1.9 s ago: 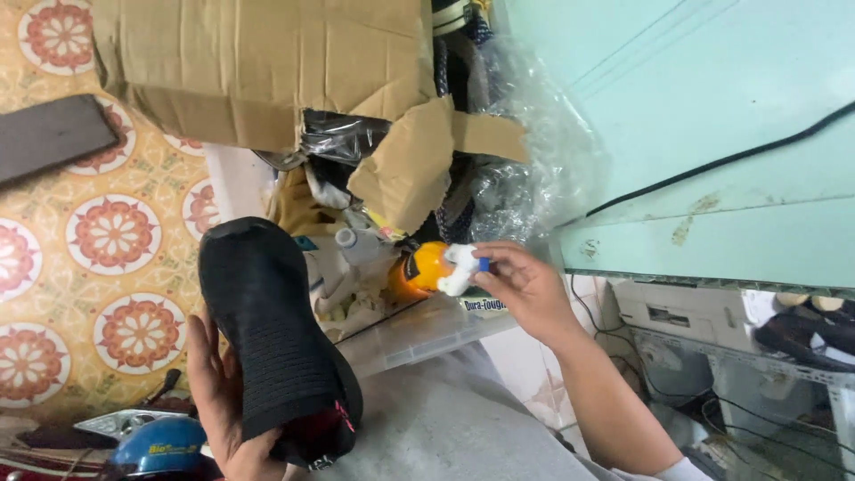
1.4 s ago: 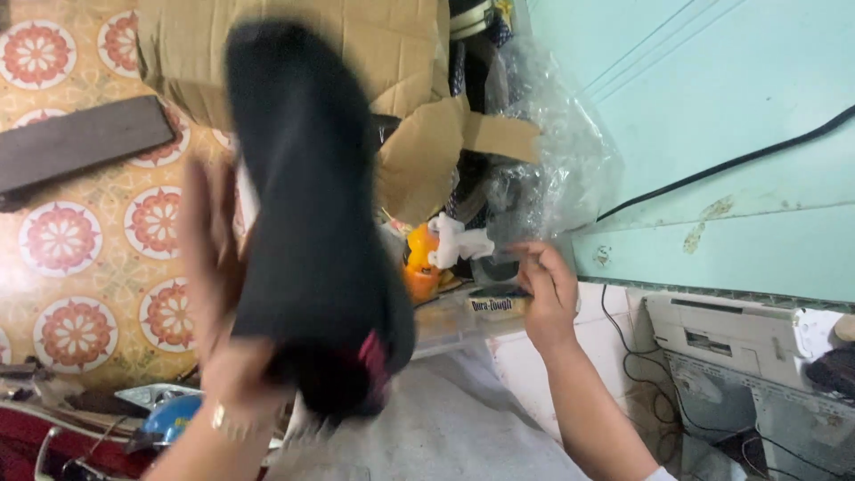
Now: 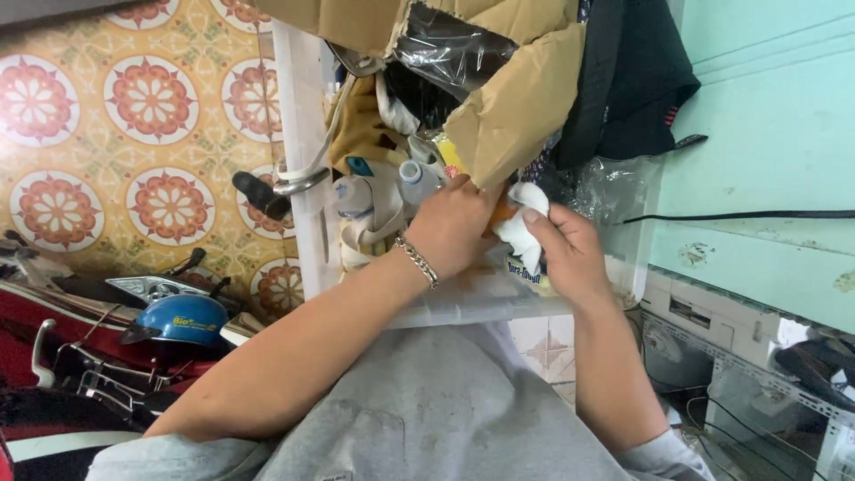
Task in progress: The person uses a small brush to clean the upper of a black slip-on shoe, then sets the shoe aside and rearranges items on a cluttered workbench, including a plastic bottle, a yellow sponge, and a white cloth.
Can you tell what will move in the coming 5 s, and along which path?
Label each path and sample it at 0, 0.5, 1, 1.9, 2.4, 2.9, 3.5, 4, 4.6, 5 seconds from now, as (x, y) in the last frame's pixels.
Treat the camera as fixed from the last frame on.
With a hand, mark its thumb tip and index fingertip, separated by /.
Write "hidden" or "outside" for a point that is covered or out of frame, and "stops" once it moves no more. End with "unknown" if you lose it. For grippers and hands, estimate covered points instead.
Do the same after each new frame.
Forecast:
orange plastic bottle: (500, 214) (494, 224) (493, 236) (499, 246) (499, 242) (515, 254) (511, 249) (495, 230) (486, 238) (471, 244)
blue bottle cap: hidden hidden (555, 244) (559, 263) (561, 273) hidden hidden hidden (528, 244) (511, 245)
crumpled white tissue: (524, 227) (521, 243) (516, 249) (514, 288) (528, 268) (525, 277) (524, 288) (497, 284) (509, 283) hidden
left hand: (495, 242)/(488, 200) (486, 254)/(498, 204) (487, 267)/(503, 209) (483, 272)/(509, 223) (488, 269)/(508, 216) (494, 286)/(523, 231) (492, 281)/(521, 227) (522, 244)/(525, 214) (503, 275)/(523, 226) (485, 276)/(520, 220)
right hand: (531, 215)/(524, 230) (531, 231)/(527, 257) (527, 217)/(530, 236) (523, 275)/(526, 306) (516, 250)/(549, 270) (542, 253)/(546, 262) (526, 266)/(531, 303) (492, 299)/(491, 263) (520, 249)/(528, 224) (502, 252)/(508, 231)

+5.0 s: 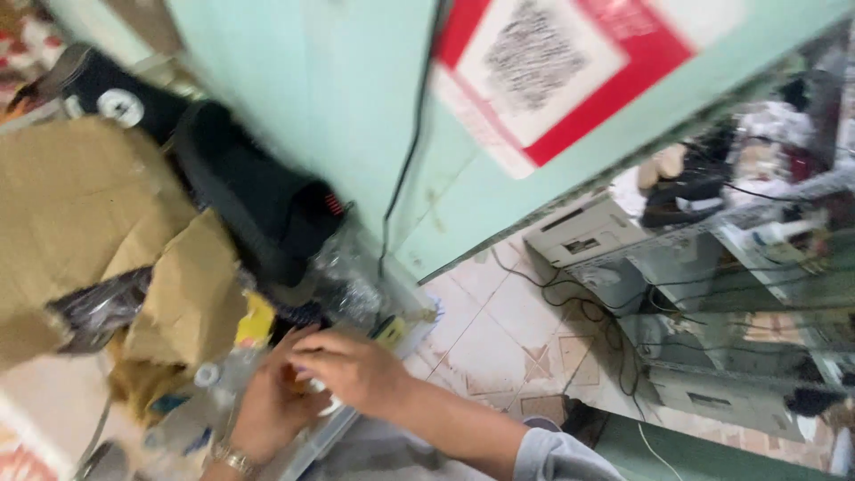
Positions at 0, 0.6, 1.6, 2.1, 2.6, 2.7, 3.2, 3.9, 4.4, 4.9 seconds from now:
orange plastic bottle: (302, 379) hidden (281, 381) (402, 253) (284, 163) (273, 159) (191, 163) (337, 195) (326, 263) (325, 263)
blue bottle cap: (296, 367) (289, 384) (286, 373) hidden hidden hidden hidden (413, 146) (330, 209) (331, 209)
crumpled white tissue: hidden hidden (310, 404) (501, 289) (362, 128) (346, 123) (268, 143) (433, 232) (375, 254) (383, 247)
left hand: (329, 393)/(321, 331) (342, 393)/(320, 337) (312, 423)/(276, 349) outside/(242, 476) outside outside outside/(242, 473) outside/(242, 479) (260, 469)/(266, 453) (372, 352)/(360, 341)
right hand: (309, 371)/(292, 357) (295, 390)/(299, 366) (303, 377)/(293, 355) (456, 236)/(466, 210) (408, 135)/(425, 133) (378, 113)/(397, 117) (231, 78)/(224, 65) (290, 215)/(344, 167) (289, 290)/(329, 264) (365, 313)/(375, 299)

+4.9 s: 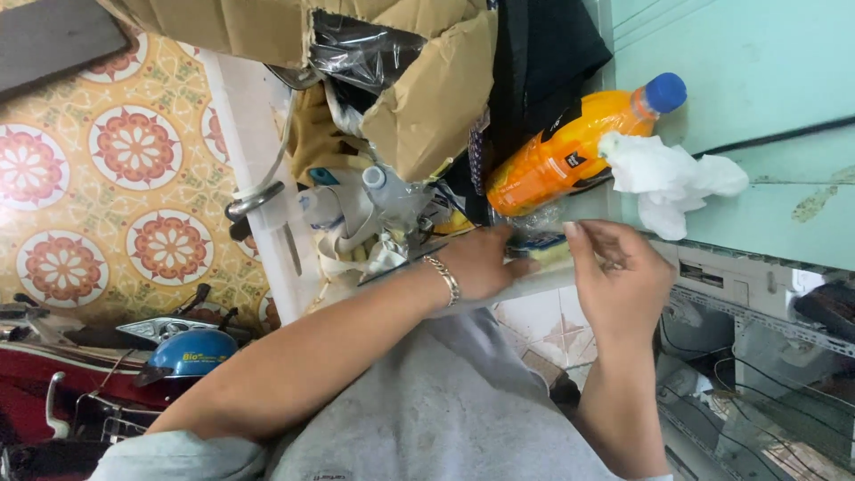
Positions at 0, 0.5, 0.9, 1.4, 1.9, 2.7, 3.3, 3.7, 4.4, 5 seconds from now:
packaged Dura-Tough yellow sponge: (540, 249) (527, 257) (520, 263) (313, 246) (295, 228) (236, 223) (242, 221) (225, 229) (323, 185) (325, 159)
clear plastic bottle with open neck: (391, 192) (391, 192) (391, 192) (391, 192) (391, 192) (391, 192) (389, 212) (432, 220) (548, 244) (565, 244)
white cloth with straps: (358, 244) (358, 244) (358, 244) (358, 244) (358, 244) (398, 249) (403, 247) (403, 247) (403, 247) (424, 238)
left hand: (530, 263)/(514, 242) (493, 249)/(496, 253) (484, 265)/(493, 253) (236, 276)/(243, 273) (225, 271)/(228, 260) (221, 270)/(227, 257) (220, 270)/(223, 262) (225, 266)/(238, 260) (353, 258)/(362, 228) (426, 249)/(383, 212)
right hand: (565, 228)/(583, 221) (548, 234)/(558, 225) (571, 233)/(561, 227) (550, 230)/(545, 221) (427, 251)/(424, 242) (438, 259)/(435, 243) (395, 220)/(390, 184) (466, 235)/(468, 206) (581, 261)/(607, 238) (597, 251)/(618, 235)

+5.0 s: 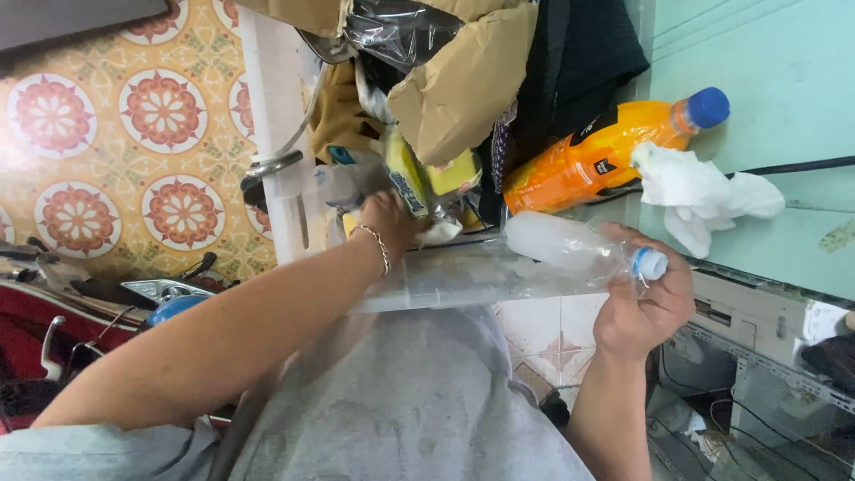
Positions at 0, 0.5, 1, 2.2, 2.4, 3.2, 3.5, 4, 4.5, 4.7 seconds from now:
clear plastic bottle with open neck: (577, 249) (575, 249) (571, 251) (565, 244) (562, 245) (556, 244) (553, 241) (552, 240) (492, 268) (450, 265)
white cloth with straps: (434, 230) (408, 159) (407, 158) (432, 169) (414, 148) (406, 189) (430, 191) (430, 194) (415, 190) (415, 190)
small yellow box: (353, 224) (404, 238) (412, 237) (412, 237) (412, 237) (412, 237) hidden hidden hidden hidden
left hand: (434, 241)/(397, 199) (366, 162)/(376, 94) (396, 156)/(423, 105) (399, 164)/(429, 138) (380, 144)/(392, 104) (363, 195)/(349, 154) (415, 242)/(420, 244) (416, 256)/(432, 241) (474, 319)/(491, 208) (459, 292)/(471, 215)
right hand: (609, 259)/(632, 245) (621, 255)/(617, 235) (613, 253)/(609, 237) (606, 247)/(616, 233) (602, 248)/(616, 230) (588, 243)/(607, 232) (587, 240)/(607, 228) (585, 239)/(603, 225) (502, 273)/(518, 248) (440, 276)/(460, 245)

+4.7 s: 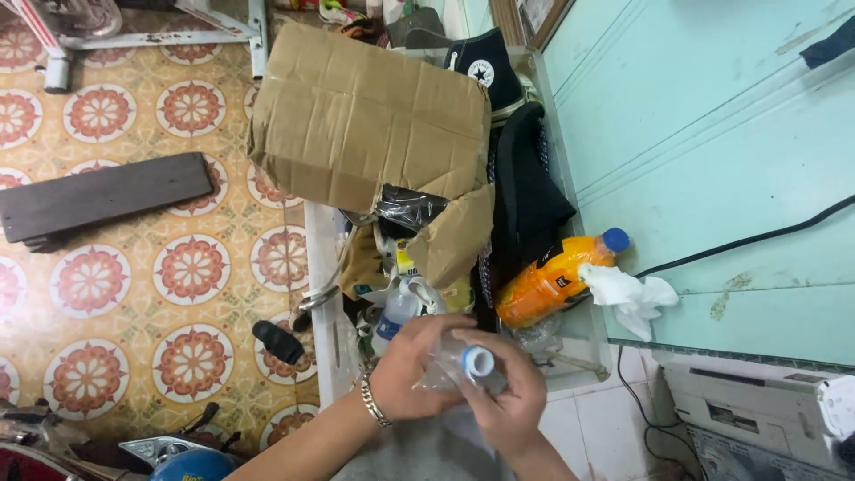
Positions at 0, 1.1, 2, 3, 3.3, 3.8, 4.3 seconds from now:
clear plastic bottle with open neck: (461, 361) (484, 349) (471, 350) (473, 344) (472, 347) (416, 391) (375, 398)
torn cardboard box: (374, 134) (393, 132) (23, 193) (273, 262) (293, 246) stops
left hand: (471, 387)/(471, 321) (284, 113)/(305, 126) outside (258, 305)/(260, 308) (286, 297)/(291, 293) (408, 421)/(416, 325) (416, 390)/(386, 355)
right hand: (454, 370)/(467, 343) (477, 343)/(494, 334) (467, 343)/(483, 336) (469, 334)/(485, 330) (460, 338)/(479, 332) (378, 386)/(400, 355) (551, 309)/(606, 302)

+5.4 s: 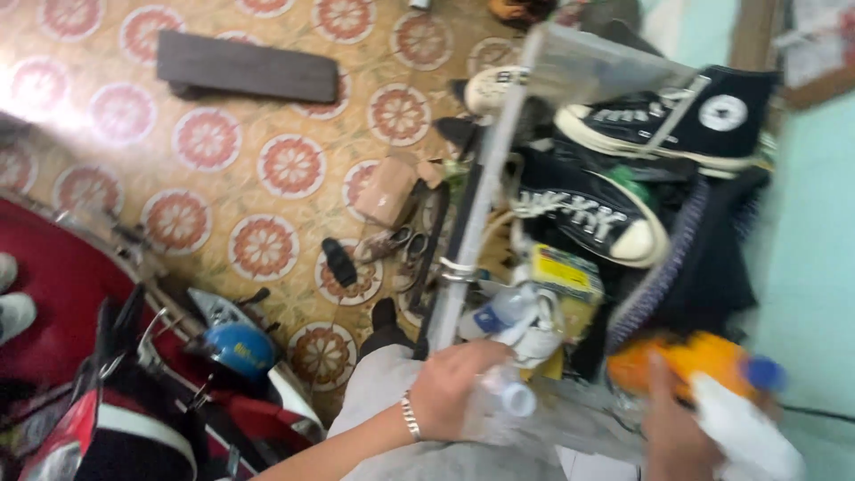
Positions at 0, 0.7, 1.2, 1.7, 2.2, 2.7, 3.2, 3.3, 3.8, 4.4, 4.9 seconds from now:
orange plastic bottle: (681, 366) (601, 60) (543, 107) (543, 107) (543, 107) (543, 107) (543, 107) (543, 107) hidden hidden hidden
blue bottle cap: (763, 373) hidden hidden (573, 91) hidden hidden hidden hidden hidden hidden hidden
crumpled white tissue: (741, 428) (702, 40) (601, 52) (601, 52) (601, 52) hidden hidden hidden hidden hidden hidden
black high-top sneaker with white laces: (588, 214) (588, 214) (588, 214) (573, 201) (577, 171) (600, 185) stops
tan rubber gloves: (497, 254) (497, 254) (497, 254) (497, 254) (497, 254) (488, 263) (559, 280) (568, 287) (558, 242) stops
left hand: (509, 426)/(510, 357) (513, 417)/(516, 360) (521, 427)/(512, 354) (526, 424)/(511, 351) (528, 429)/(511, 353) (522, 399)/(512, 350) (508, 392)/(512, 346) (510, 387)/(512, 348) (512, 405)/(516, 354) (499, 405)/(516, 359) (498, 403)/(520, 371)
right hand: (659, 358)/(706, 389) (591, 66)/(656, 45) (535, 232)/(559, 154) (576, 247)/(605, 155) (573, 215)/(617, 157) (475, 290)/(482, 234) (578, 303)/(570, 308) (597, 318)/(589, 316) (502, 278)/(486, 257) (574, 331)/(552, 333) (540, 336)/(495, 324)

